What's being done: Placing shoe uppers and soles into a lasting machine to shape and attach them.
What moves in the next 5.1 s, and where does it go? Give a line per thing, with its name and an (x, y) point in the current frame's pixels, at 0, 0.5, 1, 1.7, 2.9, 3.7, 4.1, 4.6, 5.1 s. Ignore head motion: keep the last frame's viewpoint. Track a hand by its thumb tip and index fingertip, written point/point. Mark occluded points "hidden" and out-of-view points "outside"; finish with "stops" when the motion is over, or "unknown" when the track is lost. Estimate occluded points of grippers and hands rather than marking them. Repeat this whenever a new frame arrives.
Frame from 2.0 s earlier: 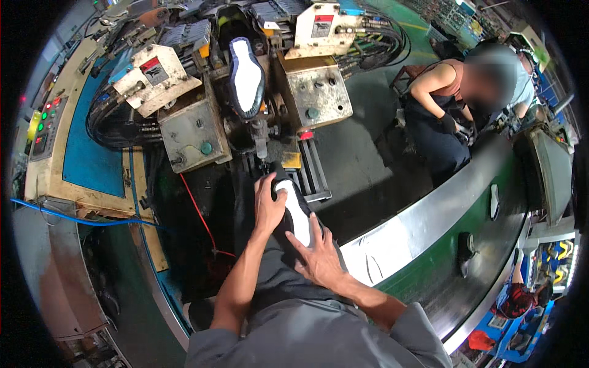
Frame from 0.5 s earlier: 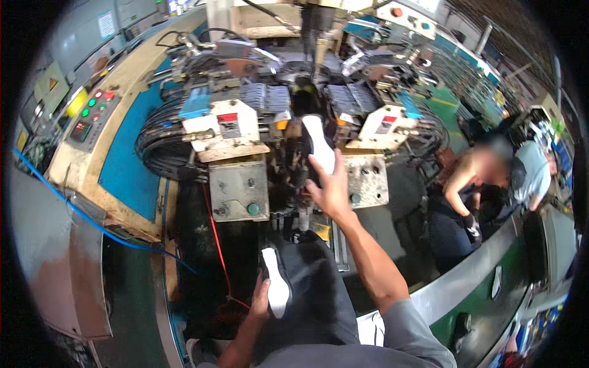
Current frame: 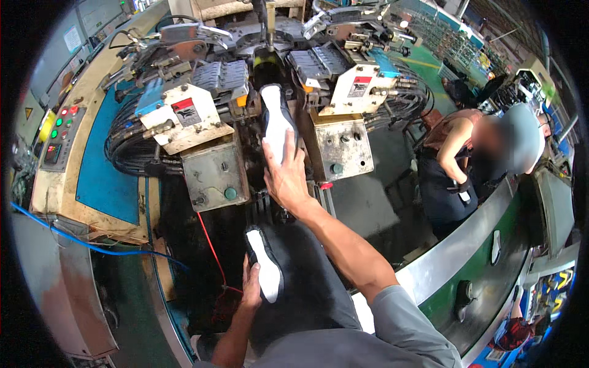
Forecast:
black shoe with white insole: (264, 264) (270, 258) (276, 235) (187, 317) (144, 347) stops
black shoe with white insole: (276, 124) (267, 85) stops
left hand: (257, 265)/(250, 252) (265, 265)/(254, 250) (275, 254)/(259, 231) (194, 316)/(172, 310) (162, 151)/(158, 142) (156, 157)/(158, 152) (167, 160)/(168, 158) (169, 158)/(171, 155) (237, 125)/(244, 129)
right hand: (271, 169)/(267, 137) (263, 115)/(258, 88) (261, 108)/(264, 82) (285, 248)/(284, 240) (292, 242)/(304, 223) stops

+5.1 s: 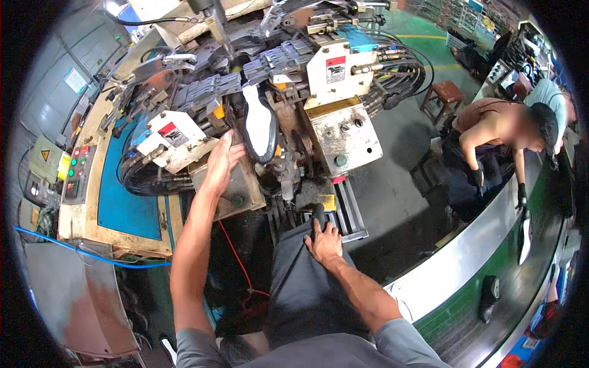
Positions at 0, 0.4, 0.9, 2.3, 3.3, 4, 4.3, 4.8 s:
black shoe with white insole: (259, 124) (261, 137) (291, 229) (296, 276) hidden hidden hidden hidden
black shoe with white insole: (490, 298) (490, 298) (490, 298) (490, 298) (490, 298) (490, 298) (482, 301) (452, 318)
metal pliers: hidden hidden (395, 309) (325, 251) (339, 256) (409, 298) stops
left hand: (226, 136)/(237, 138) (254, 132)/(249, 119) (289, 241)/(267, 211) (294, 290)/(283, 266) (197, 316)/(191, 308) (279, 249)/(283, 237) (246, 259)/(248, 253) (325, 255)/(329, 249)
right hand: (306, 238)/(318, 219) (332, 242)/(339, 230) (398, 304)/(406, 293) (342, 260)/(342, 253) (346, 270)/(352, 261) (446, 304)/(460, 302) (476, 304)/(489, 302) (457, 312)/(451, 313)

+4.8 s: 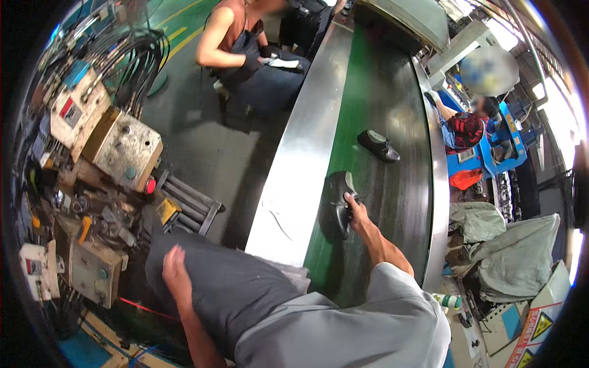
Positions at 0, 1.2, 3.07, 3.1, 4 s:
black shoe with white insole: (343, 203) (190, 283) (55, 213) (55, 213) (40, 188)
left hand: (178, 256)/(177, 248) (180, 264)/(165, 256) (150, 249)/(145, 243) stops
right hand: (347, 194)/(344, 199) (205, 290)/(196, 255) (85, 236)/(63, 224) (85, 238)/(62, 225) (55, 212)/(40, 196)

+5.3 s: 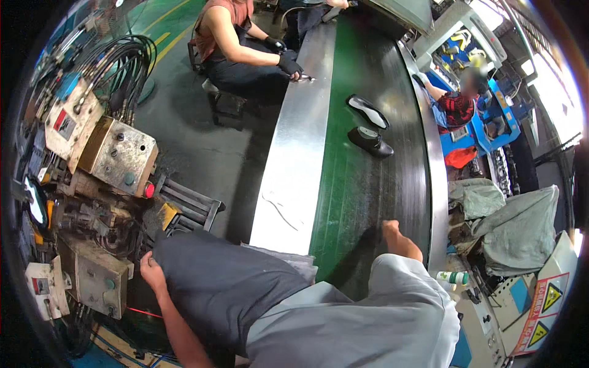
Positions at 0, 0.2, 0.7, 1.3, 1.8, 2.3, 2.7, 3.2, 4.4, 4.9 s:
black shoe with white insole: (35, 202) (35, 202) (35, 202) (35, 202) (35, 202) (35, 202) (35, 202) (35, 202) (109, 303) (165, 304)
black shoe with white insole: (371, 142) (371, 142) (371, 144) (349, 194) (211, 262) (204, 288) (206, 285) (202, 278) (53, 217) (58, 226)
left hand: (150, 260)/(148, 254) (141, 277)/(140, 272) (157, 329)/(157, 324) (179, 244)/(180, 237) (180, 235)/(165, 218) (172, 270)/(166, 264) (172, 270)/(167, 260) (179, 267)/(170, 261) (114, 311)/(113, 288) (165, 304)/(165, 294)
right hand: (380, 227)/(384, 228) (377, 181)/(389, 175) (367, 148)/(374, 135) (350, 184)/(349, 187) (215, 236)/(204, 245) (213, 287)/(197, 258) (211, 285)/(195, 256) (210, 287)/(193, 251) (84, 240)/(62, 225) (88, 252)/(67, 234)

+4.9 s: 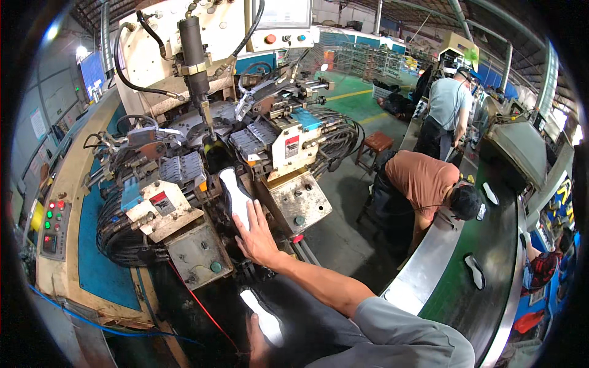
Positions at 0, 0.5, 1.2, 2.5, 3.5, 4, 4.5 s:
black shoe with white insole: (263, 317) (268, 311) (258, 285) outside hidden hidden hidden
black shoe with white insole: (237, 200) (222, 168) stops
black shoe with white insole: (475, 271) (475, 271) (475, 271) (475, 271) (469, 275) (458, 296) (396, 303)
left hand: (253, 316)/(255, 310) (264, 315)/(255, 308) (269, 299)/(243, 286) outside/(192, 366) (210, 325)/(212, 324) (246, 296)/(248, 292) (359, 280)/(360, 263)
right hand: (238, 237)/(235, 211) (221, 198)/(218, 175) (221, 222)/(226, 194) (322, 302)/(320, 300) (465, 290)/(475, 275) (448, 302)/(463, 300) (392, 312)/(394, 303)

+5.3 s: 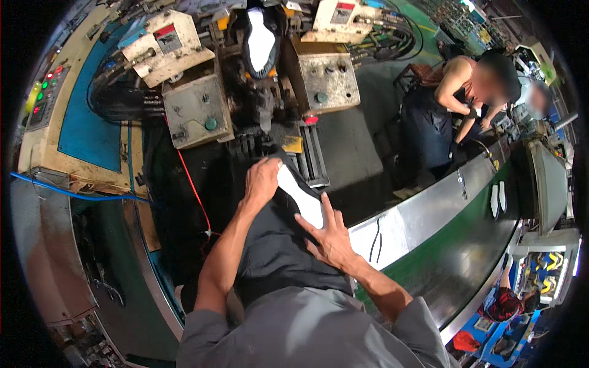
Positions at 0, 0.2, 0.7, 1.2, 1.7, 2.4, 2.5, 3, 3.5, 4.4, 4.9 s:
black shoe with white insole: (260, 42) (260, 42) (260, 42) (214, 69) (211, 194) (229, 186) (231, 175) (241, 116) (160, 249) (120, 309) hidden
black shoe with white insole: (300, 197) (299, 193) (324, 160) (272, 17) (253, 35) (251, 17) (249, 12) (251, 10) stops
left hand: (278, 164)/(279, 162) (276, 165)/(276, 164) (244, 98)/(241, 94) (206, 96)/(215, 81) (212, 205)/(216, 191) (232, 207)/(225, 192) (234, 204)/(227, 190) (251, 173)/(233, 150) (177, 253)/(154, 248) (129, 101)/(118, 90) (133, 95)/(133, 82)
right hand: (310, 243)/(297, 215) (311, 240)/(297, 219) (325, 219)/(324, 196) (281, 80)/(277, 50) (258, 81)/(255, 54) (243, 54)/(246, 27) (239, 41)/(244, 17) (246, 27)/(250, 2) (286, 177)/(284, 160) (276, 181)/(275, 164) (270, 182)/(270, 164)

